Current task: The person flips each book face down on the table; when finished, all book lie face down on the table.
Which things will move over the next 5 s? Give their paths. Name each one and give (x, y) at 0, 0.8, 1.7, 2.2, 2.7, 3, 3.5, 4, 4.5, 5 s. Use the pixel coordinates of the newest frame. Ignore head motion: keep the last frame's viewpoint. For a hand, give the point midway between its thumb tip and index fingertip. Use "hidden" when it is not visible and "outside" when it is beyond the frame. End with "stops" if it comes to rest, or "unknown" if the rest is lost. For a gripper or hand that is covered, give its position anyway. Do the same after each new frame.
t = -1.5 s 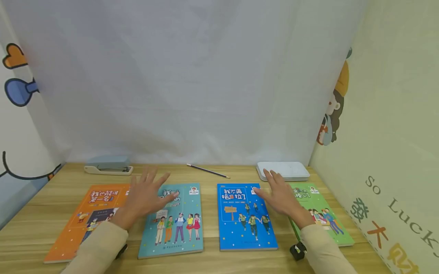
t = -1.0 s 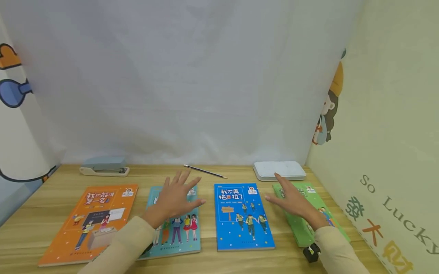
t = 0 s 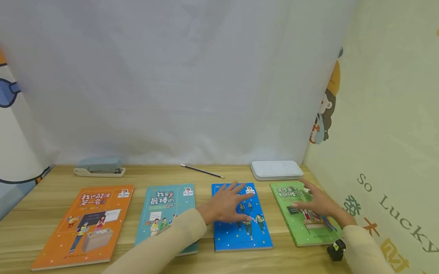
left hand: (248, 202) (276, 214) (290, 226) (293, 229) stops
right hand: (289, 188) (295, 188) (293, 186) (292, 187) (292, 186) (293, 185) (293, 184) (294, 181) (296, 185) (299, 182)

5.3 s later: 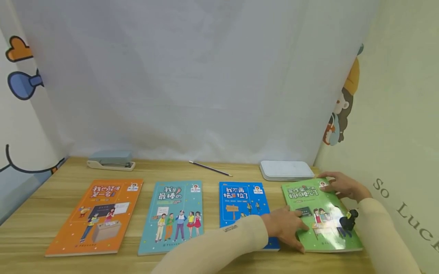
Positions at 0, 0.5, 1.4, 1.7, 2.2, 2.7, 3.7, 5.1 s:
green book: (320, 214) (321, 210) (324, 201) (324, 198) (321, 196) (320, 200) (319, 193) (317, 197)
left hand: (300, 234) (299, 232) (305, 225) (309, 221) (325, 221) (334, 224) (325, 218) (305, 196)
right hand: (310, 182) (310, 175) (322, 164) (323, 161) (324, 158) (322, 161) (321, 162) (320, 151)

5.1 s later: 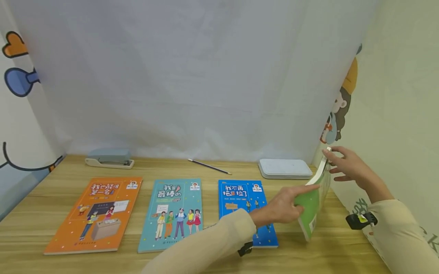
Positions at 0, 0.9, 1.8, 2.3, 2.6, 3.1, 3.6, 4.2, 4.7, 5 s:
green book: (316, 194) (316, 188) (317, 193) (319, 200) (320, 203) (315, 208) (313, 212) stops
left hand: (303, 194) (304, 187) (298, 188) (295, 199) (294, 205) (293, 213) (295, 218) (294, 217) (294, 212) (291, 203)
right hand: (318, 149) (321, 169) (325, 177) (325, 176) (322, 177) (317, 183) (311, 187) (310, 187) (311, 188) (308, 179)

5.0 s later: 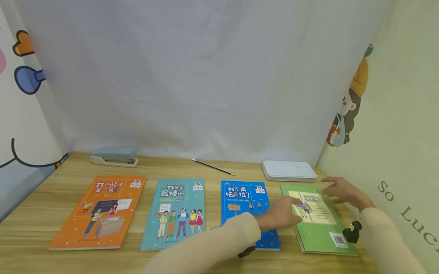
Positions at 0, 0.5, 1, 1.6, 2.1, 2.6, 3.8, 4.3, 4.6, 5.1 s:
bright blue book: (248, 214) (248, 214) (248, 214) (248, 214) (248, 214) (248, 214) (249, 212) (251, 204) (253, 200) (255, 194)
left hand: (295, 206) (271, 202) (249, 218) (240, 236) (240, 237) unknown
right hand: (313, 182) (287, 175) (267, 175) (253, 179) (252, 178) (253, 175) (257, 177) (262, 169) (265, 164) (267, 156)

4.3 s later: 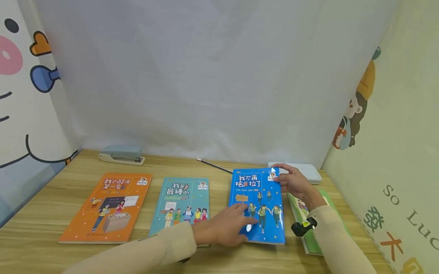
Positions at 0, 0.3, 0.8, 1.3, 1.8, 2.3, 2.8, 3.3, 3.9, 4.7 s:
bright blue book: (256, 205) (258, 201) (260, 194) (257, 193) (259, 190) (263, 182) (267, 182) stops
left hand: (249, 225) (257, 221) (272, 214) (282, 216) (277, 211) (268, 205) (265, 200) (263, 198) (260, 187) (262, 185)
right hand: (267, 170) (270, 165) (272, 158) (273, 157) (273, 156) (274, 154) (273, 152) (272, 149) (274, 142) (276, 159)

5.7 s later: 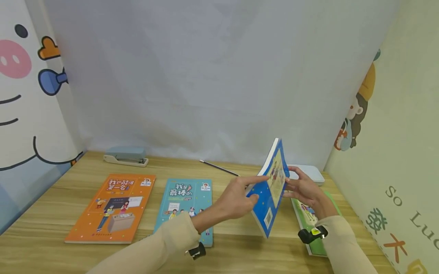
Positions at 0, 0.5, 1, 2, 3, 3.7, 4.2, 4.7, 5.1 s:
bright blue book: (271, 187) (269, 189) (263, 193) (263, 198) (260, 213) (261, 216) stops
left hand: (259, 184) (257, 182) (247, 186) (242, 196) (240, 212) (241, 215) (242, 216) (243, 216) (237, 209)
right hand: (278, 171) (279, 172) (277, 171) (276, 170) (271, 185) (270, 190) (270, 190) (272, 190) (271, 184)

